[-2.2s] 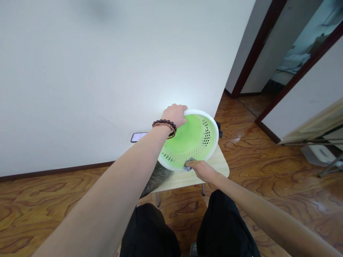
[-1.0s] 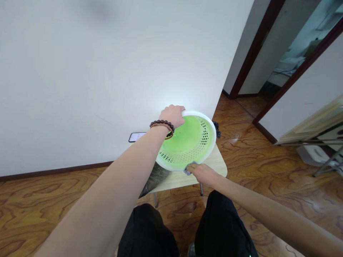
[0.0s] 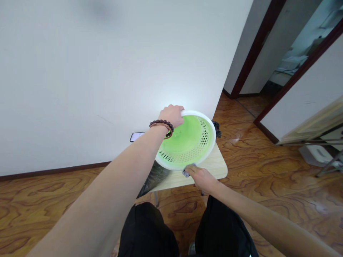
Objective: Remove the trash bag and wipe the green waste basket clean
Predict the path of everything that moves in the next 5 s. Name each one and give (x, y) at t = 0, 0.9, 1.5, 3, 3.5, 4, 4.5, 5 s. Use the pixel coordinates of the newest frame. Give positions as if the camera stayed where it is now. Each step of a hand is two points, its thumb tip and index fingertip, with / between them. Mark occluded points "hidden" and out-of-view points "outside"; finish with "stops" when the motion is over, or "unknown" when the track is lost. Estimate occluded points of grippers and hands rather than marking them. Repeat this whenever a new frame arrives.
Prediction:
small grey wiping cloth: (186, 172) (181, 161) (178, 148) (188, 147) (178, 155) (181, 153) (176, 157) (179, 169)
right hand: (195, 175)/(185, 171) (186, 163)/(179, 160) (185, 152)/(178, 148) (192, 146)/(189, 146) (184, 156)/(180, 156) (188, 156)/(184, 153) (184, 159)/(177, 156) (188, 170)/(179, 168)

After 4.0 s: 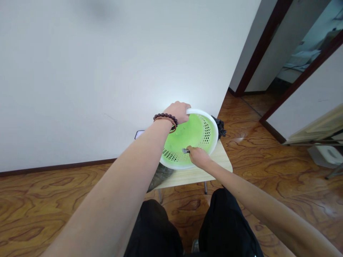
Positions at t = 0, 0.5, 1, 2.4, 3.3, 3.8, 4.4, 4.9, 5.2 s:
small grey wiping cloth: (185, 151) (180, 154) (183, 167) (181, 157) (180, 156) (181, 155) (181, 160) (178, 149) (176, 153)
right hand: (192, 154)/(188, 151) (188, 156)/(181, 154) (192, 168)/(183, 166) (188, 158)/(181, 156) (187, 158)/(179, 155) (189, 159)/(180, 154) (188, 164)/(179, 160) (186, 154)/(179, 150) (183, 156)/(178, 153)

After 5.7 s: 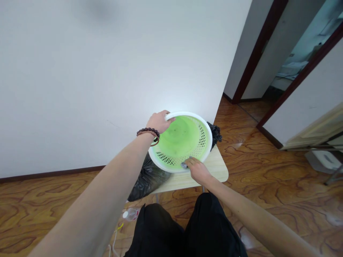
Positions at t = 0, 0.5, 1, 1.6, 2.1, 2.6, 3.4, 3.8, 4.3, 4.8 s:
small grey wiping cloth: (184, 165) (186, 158) (180, 149) (183, 167) (180, 153) (184, 169) (179, 162) (182, 158) (178, 158) (177, 155)
left hand: (175, 119)/(171, 114) (177, 119)/(183, 110) (175, 121)/(182, 114) (174, 122)/(180, 115) stops
right hand: (192, 166)/(185, 163) (193, 159)/(190, 157) (186, 149)/(180, 148) (191, 167)/(183, 166) (186, 154)/(180, 152) (192, 170)/(184, 168) (186, 164)/(178, 161) (189, 160)/(181, 157) (184, 161)/(177, 157) (185, 159)/(177, 154)

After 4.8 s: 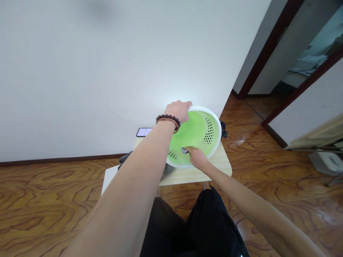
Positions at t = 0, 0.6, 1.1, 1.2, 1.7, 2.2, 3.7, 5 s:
small grey wiping cloth: (184, 151) (184, 161) (181, 146) (180, 150) (184, 168) (181, 151) (184, 169) (188, 149)
right hand: (193, 155)/(184, 150) (191, 165)/(182, 159) (189, 151)/(181, 145) (187, 152)/(180, 148) (192, 171)/(181, 164) (188, 152)/(181, 147) (193, 171)/(182, 165) (196, 154)/(187, 148)

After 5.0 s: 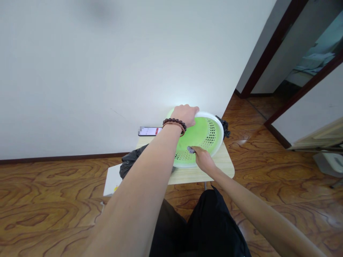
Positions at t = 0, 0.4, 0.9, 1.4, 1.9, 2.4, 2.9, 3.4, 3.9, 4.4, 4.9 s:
small grey wiping cloth: (191, 149) (181, 153) (186, 157) (180, 152) (186, 166) (196, 150) (187, 148) (188, 162) (188, 146) (189, 159) (190, 144)
left hand: (190, 119)/(194, 114) (189, 119)/(194, 114) (191, 119)/(194, 114) (189, 119)/(194, 114) (202, 118)/(193, 112) (190, 114)/(204, 102) (196, 114)/(194, 114) (189, 115)/(193, 114) (189, 116)/(192, 114) (188, 116)/(191, 113) (188, 118)/(191, 115)
right hand: (198, 155)/(190, 148) (188, 157)/(181, 152) (193, 161)/(185, 155) (187, 156)/(179, 150) (195, 168)/(185, 163) (203, 153)/(196, 150) (192, 148)/(188, 146) (196, 164)/(187, 161) (196, 148)/(189, 146) (197, 163)/(188, 159) (198, 148)/(191, 144)

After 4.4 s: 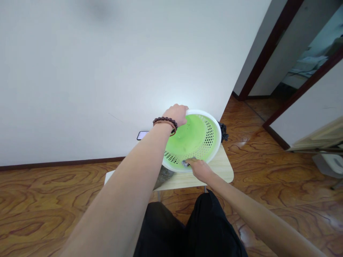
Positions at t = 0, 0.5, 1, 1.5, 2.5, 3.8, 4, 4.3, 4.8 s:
small grey wiping cloth: (185, 163) (186, 147) (187, 162) (188, 147) (183, 151) (178, 155) (180, 167) (182, 171) (182, 157)
right hand: (193, 166)/(184, 162) (194, 151)/(188, 147) (195, 165)/(187, 162) (196, 151)/(189, 147) (192, 156)/(185, 150) (186, 159)/(179, 154) (188, 169)/(179, 164) (191, 172)/(181, 168) (190, 160)/(182, 156)

